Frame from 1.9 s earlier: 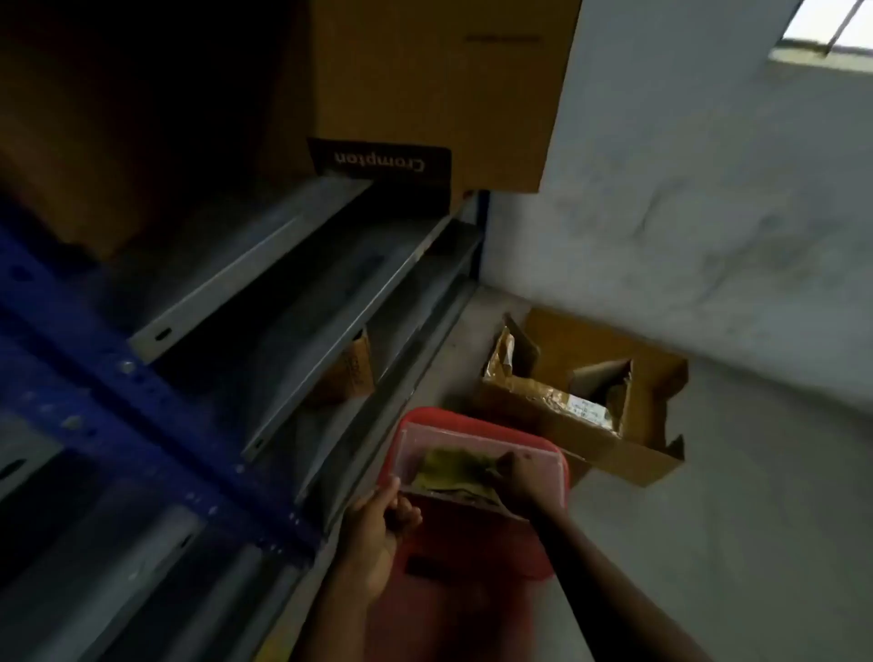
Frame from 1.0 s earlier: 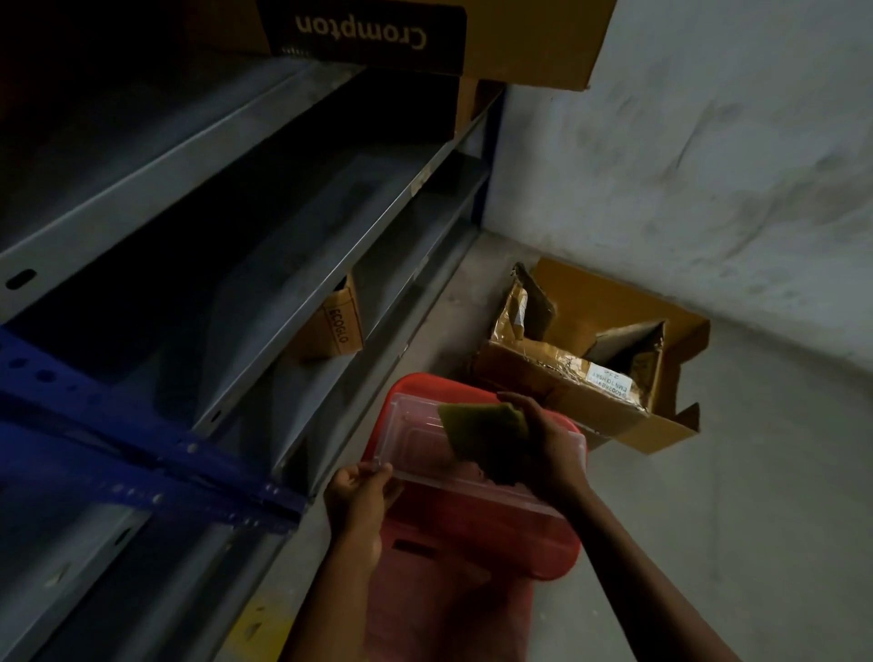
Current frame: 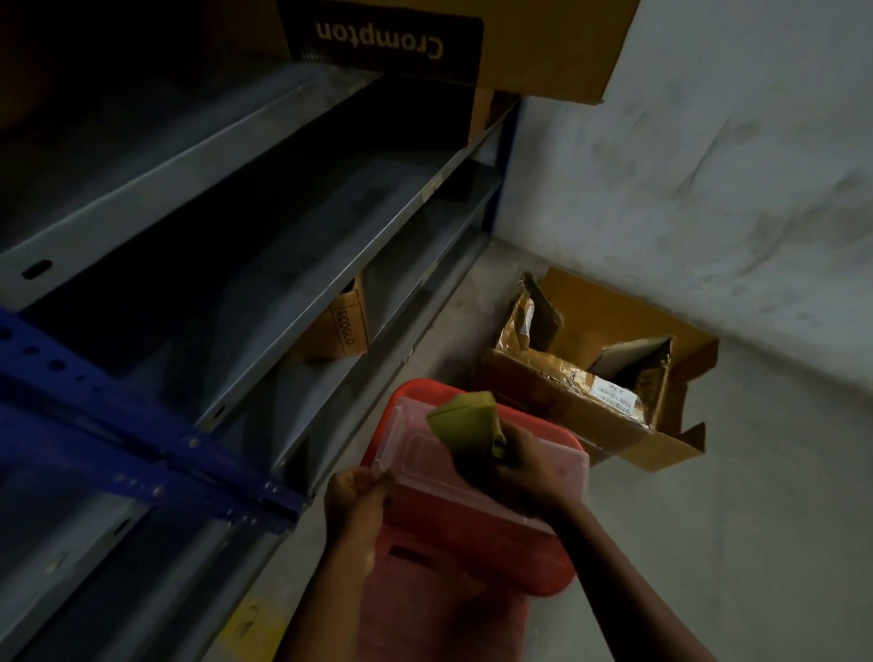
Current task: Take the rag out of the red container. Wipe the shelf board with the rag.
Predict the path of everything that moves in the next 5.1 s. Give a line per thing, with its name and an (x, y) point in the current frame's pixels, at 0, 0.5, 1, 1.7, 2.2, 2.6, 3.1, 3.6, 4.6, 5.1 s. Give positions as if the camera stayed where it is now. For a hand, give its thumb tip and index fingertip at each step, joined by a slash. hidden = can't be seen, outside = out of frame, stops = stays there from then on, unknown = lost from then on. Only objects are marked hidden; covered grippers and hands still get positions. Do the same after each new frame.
green rag: (467, 426) (428, 470) (58, 608) hidden outside outside outside outside outside outside
left hand: (392, 477)/(375, 475) (428, 449)/(410, 421) outside unknown
right hand: (472, 461)/(470, 433) (426, 429)/(422, 396) (30, 517)/(54, 497) unknown

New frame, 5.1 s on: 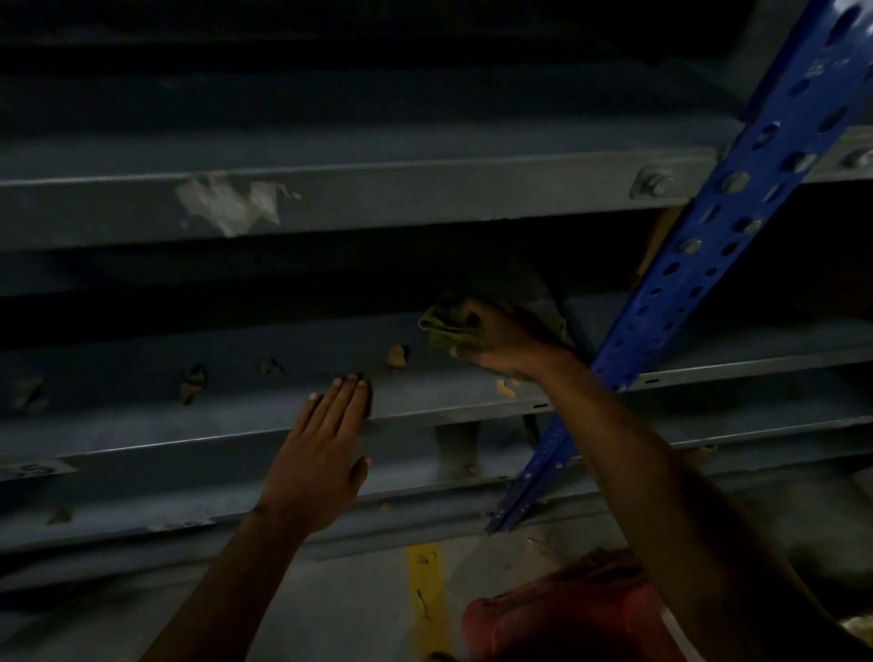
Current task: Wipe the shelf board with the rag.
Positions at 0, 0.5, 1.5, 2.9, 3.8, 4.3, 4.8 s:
green rag: (480, 325) (466, 336) (464, 337) (452, 343) (385, 342) (356, 342) (318, 372)
small tan cardboard scrap: (506, 389) (522, 400) hidden hidden hidden hidden hidden
narrow cardboard shred: (270, 366) (270, 366) (270, 366) (270, 366) (270, 366) (270, 366) (254, 406)
left hand: (369, 461)/(356, 384) (373, 461)/(359, 383) (372, 457)/(356, 377) (284, 475)/(289, 401) (225, 479)/(235, 414) (218, 477)/(226, 410) (212, 477)/(222, 412)
right hand: (455, 349)/(458, 321) (451, 339)/(437, 314) (434, 336)/(417, 310) (428, 351)/(412, 325) (349, 348)/(334, 316) (323, 342)/(310, 310) (293, 372)/(273, 350)

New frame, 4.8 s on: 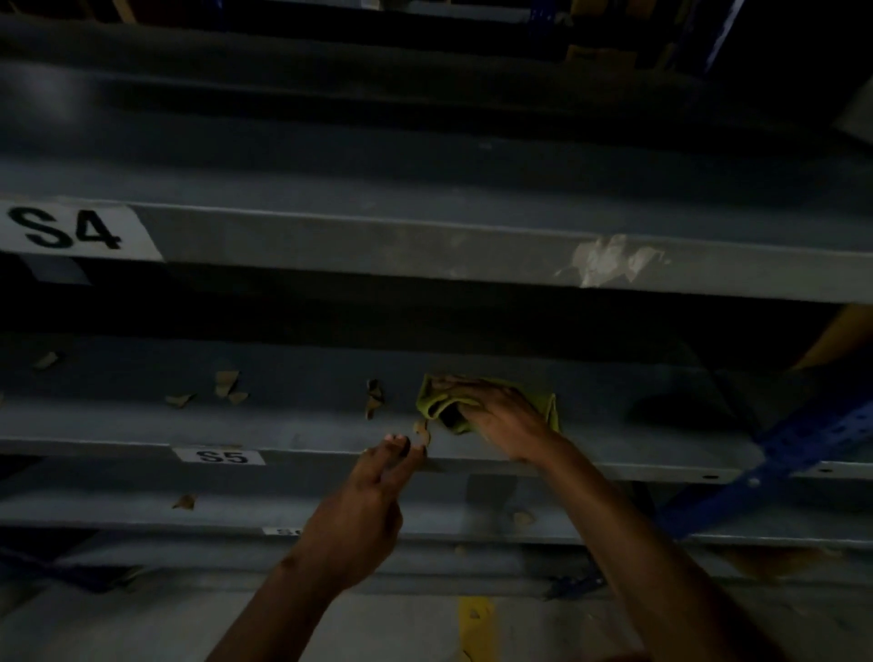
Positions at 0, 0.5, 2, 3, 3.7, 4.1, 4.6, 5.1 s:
green rag: (486, 405) (477, 399) (418, 379) (416, 419) (410, 396) (397, 391) (359, 414) (334, 377)
narrow cardboard shred: (421, 429) (421, 441) (422, 455) hidden hidden hidden hidden hidden
twisted cardboard scrap: (372, 397) (372, 397) (368, 425) hidden hidden hidden hidden hidden
left hand: (395, 494)/(421, 432) (342, 458)/(348, 451) (341, 452)/(342, 451) (292, 519)/(321, 432) (287, 511)/(320, 435) (206, 476)/(208, 442) (180, 479)/(201, 441) (149, 468)/(160, 449)
right hand: (462, 402)/(443, 377) (451, 410)/(426, 382) (390, 388)/(369, 363) (382, 436)/(352, 398) (376, 411)/(355, 374) (365, 406)/(344, 366) (324, 428)/(301, 393) (302, 385)/(287, 346)

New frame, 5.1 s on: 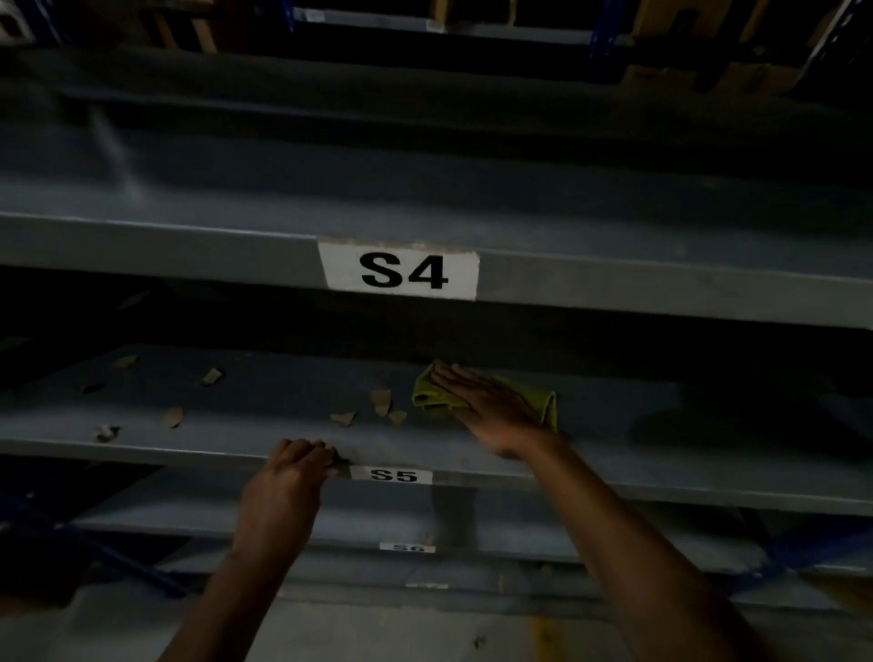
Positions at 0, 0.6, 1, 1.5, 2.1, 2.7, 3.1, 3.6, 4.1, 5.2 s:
green rag: (484, 399) (483, 415) (447, 400) (419, 391) (399, 383) (385, 393) (373, 403) (355, 420) (334, 428) (311, 423)
tapered cardboard scrap: (381, 401) (381, 401) (380, 412) (379, 426) (381, 447) (377, 457) (368, 466) hidden hidden hidden
small cardboard chip: (397, 416) (397, 416) (398, 429) (400, 445) (401, 446) (396, 464) (391, 471) hidden hidden hidden
triangular cardboard scrap: (342, 418) (342, 418) (342, 418) (342, 418) (340, 414) (338, 431) (331, 442) (328, 478) hidden hidden
left hand: (324, 484)/(333, 466) (319, 478)/(328, 458) (328, 471)/(331, 459) (326, 471)/(329, 455) (326, 473)/(331, 461) (269, 478)/(278, 441) (266, 483)/(278, 439) (254, 483)/(264, 442) (242, 489)/(254, 445) (219, 509)/(242, 454)
right hand: (453, 405)/(437, 367) (458, 419)/(429, 394) (427, 412)/(391, 383) (405, 400)/(369, 364) (365, 395)/(347, 357) (353, 407)/(328, 370) (337, 407)/(325, 375) (316, 430)/(302, 396) (285, 450)/(270, 410) (271, 445)/(243, 403)

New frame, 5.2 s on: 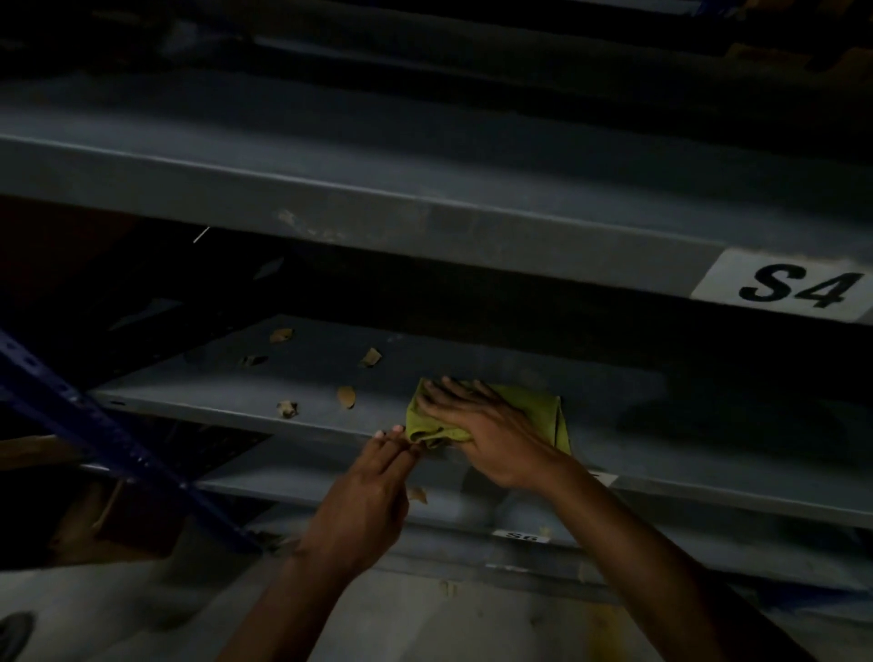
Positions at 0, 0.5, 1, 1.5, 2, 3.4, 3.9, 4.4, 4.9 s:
green rag: (487, 415) (453, 361) (428, 369) (406, 370) (403, 392) (429, 371) (412, 366) (404, 360) (402, 358)
rectangular cardboard scrap: (371, 358) (371, 356) (352, 372) (333, 390) (311, 409) stops
left hand: (398, 494)/(421, 441) (403, 500)/(419, 446) (396, 504)/(416, 452) (400, 515)/(420, 468) (397, 531)/(418, 476) (425, 505)/(439, 452) (419, 485)/(435, 457) (429, 515)/(436, 456) (427, 523)/(437, 452)
right hand: (443, 433)/(418, 389) (439, 357)/(407, 325) (386, 379)/(367, 339) (358, 385)/(343, 345) (368, 413)/(334, 380) (390, 398)/(360, 361) (383, 384)/(349, 356) (362, 382)/(342, 344) (361, 380)/(345, 341)

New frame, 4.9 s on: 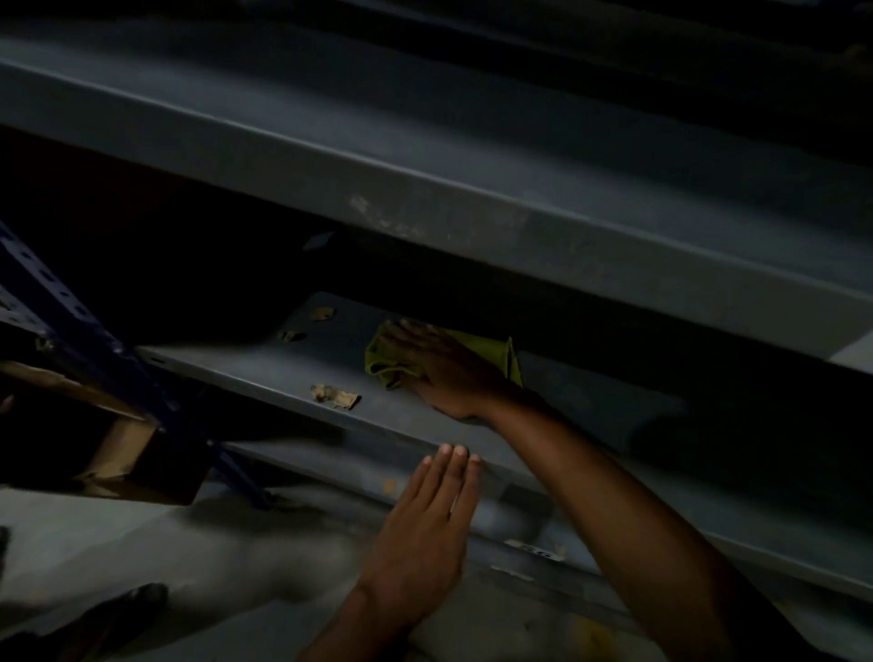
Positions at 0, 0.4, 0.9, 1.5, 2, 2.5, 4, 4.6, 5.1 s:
green rag: (443, 356) (413, 336) (391, 334) (367, 339) (365, 342) (338, 338) (343, 325) (315, 359) (307, 361)
tan cardboard scrap: (322, 314) (322, 314) (320, 315) (286, 329) (280, 336) hidden hidden hidden hidden
dark cardboard scrap: (291, 336) (291, 336) (291, 336) (281, 338) (263, 342) (254, 366) hidden hidden hidden
left hand: (449, 534)/(468, 462) (449, 534)/(467, 463) (447, 533)/(466, 464) (449, 534)/(468, 471) (446, 534)/(466, 470) (445, 537)/(467, 480) (431, 489)/(456, 444) (430, 491)/(446, 449) (309, 336)/(283, 340)
right hand: (398, 374)/(386, 329) (400, 351)/(360, 319) (385, 346)/(329, 316) (356, 355)/(310, 319) (351, 360)/(304, 331) (332, 358)/(273, 337) (318, 334)/(289, 294) (246, 382)/(252, 329) (340, 358)/(328, 345)

